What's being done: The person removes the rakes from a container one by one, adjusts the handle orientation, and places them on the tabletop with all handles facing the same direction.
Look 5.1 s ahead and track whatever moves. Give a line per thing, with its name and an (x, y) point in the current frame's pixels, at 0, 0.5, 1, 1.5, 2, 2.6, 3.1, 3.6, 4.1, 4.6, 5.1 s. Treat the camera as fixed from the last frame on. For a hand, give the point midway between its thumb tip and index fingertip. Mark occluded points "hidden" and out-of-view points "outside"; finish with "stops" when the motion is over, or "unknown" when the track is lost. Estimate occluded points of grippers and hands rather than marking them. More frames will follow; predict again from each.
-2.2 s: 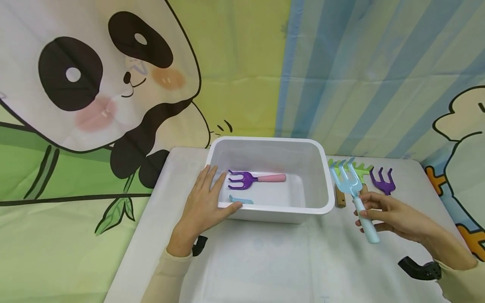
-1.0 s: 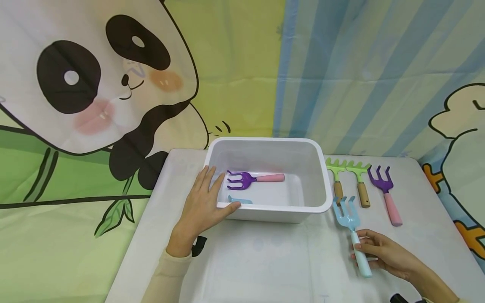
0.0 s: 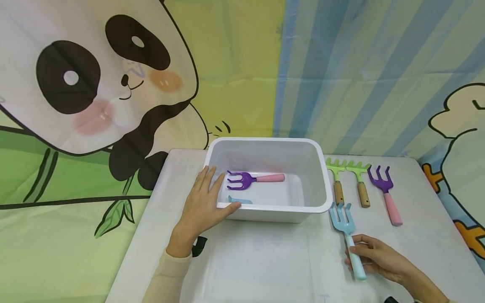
right hand: (350, 246) (348, 247) (352, 247) (362, 233) (365, 208) (349, 181) (318, 169) (287, 160) (264, 160) (255, 165) (253, 172)

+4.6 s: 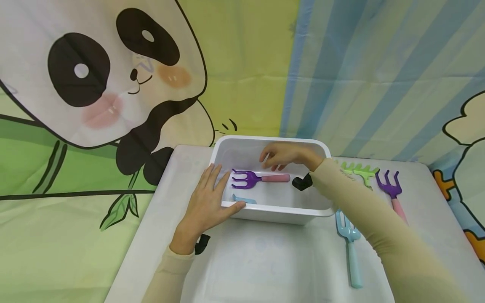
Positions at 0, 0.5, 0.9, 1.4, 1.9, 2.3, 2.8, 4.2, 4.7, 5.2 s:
purple rake with pink handle: (261, 178) (261, 178) (261, 179) (261, 183) (262, 183) (261, 186) (263, 189) (267, 181) (269, 181) (272, 179)
right hand: (261, 165) (259, 172) (261, 177) (268, 185) (269, 187) (266, 191) (268, 193) (271, 186) (274, 187) (278, 184)

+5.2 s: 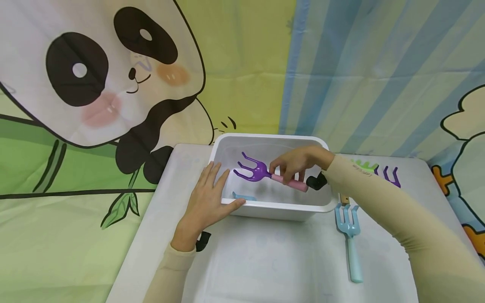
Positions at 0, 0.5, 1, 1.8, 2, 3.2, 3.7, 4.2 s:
purple rake with pink handle: (271, 176) (276, 174) (288, 169) (328, 173) (337, 175) (382, 222) (382, 235) (384, 244)
right hand: (277, 181) (282, 180) (292, 176) (332, 180) (341, 183) (383, 229) (383, 243) (384, 252)

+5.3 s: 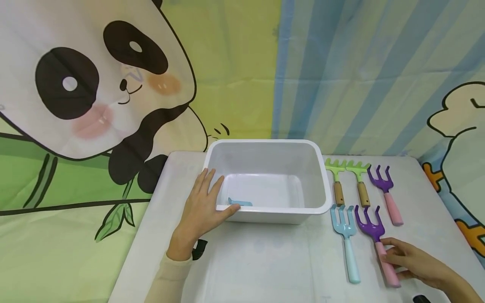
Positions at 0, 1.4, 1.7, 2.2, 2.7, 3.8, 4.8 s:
left hand: (228, 193) (225, 191) (210, 194) (189, 222) (193, 225) (197, 212) (221, 194)
right hand: (379, 253) (377, 241) (367, 235) (349, 227) (346, 220) (362, 206) (328, 178)

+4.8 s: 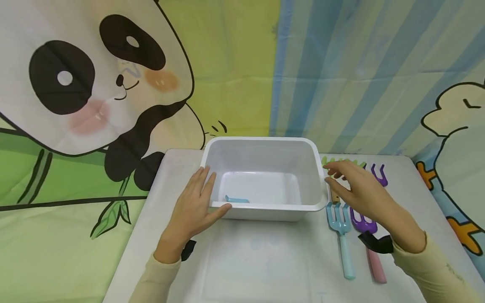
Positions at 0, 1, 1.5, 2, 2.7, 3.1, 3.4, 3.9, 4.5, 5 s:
light blue toy rake: (246, 201) (246, 201) (246, 201) (246, 201) (247, 202) (250, 201) (255, 200) (260, 189) (270, 174) (284, 172)
right hand: (324, 177) (253, 179) (254, 198) (256, 208) (256, 213) (258, 208) (258, 203) (264, 193) (275, 178) (287, 177)

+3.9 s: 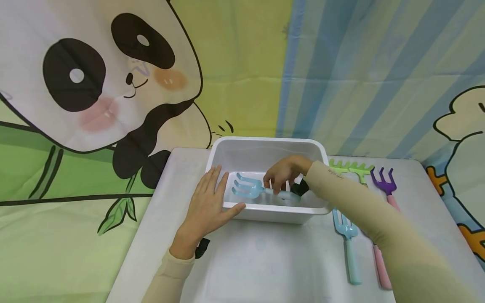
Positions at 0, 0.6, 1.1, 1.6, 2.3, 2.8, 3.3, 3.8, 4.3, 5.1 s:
light blue toy rake: (267, 190) (278, 175) (292, 173) (333, 181) (394, 216) (414, 246) (420, 268) (418, 270) (416, 268) (414, 268)
right hand: (270, 194) (282, 179) (295, 179) (336, 189) (396, 222) (412, 253) (420, 278) (420, 280) (421, 278) (412, 259)

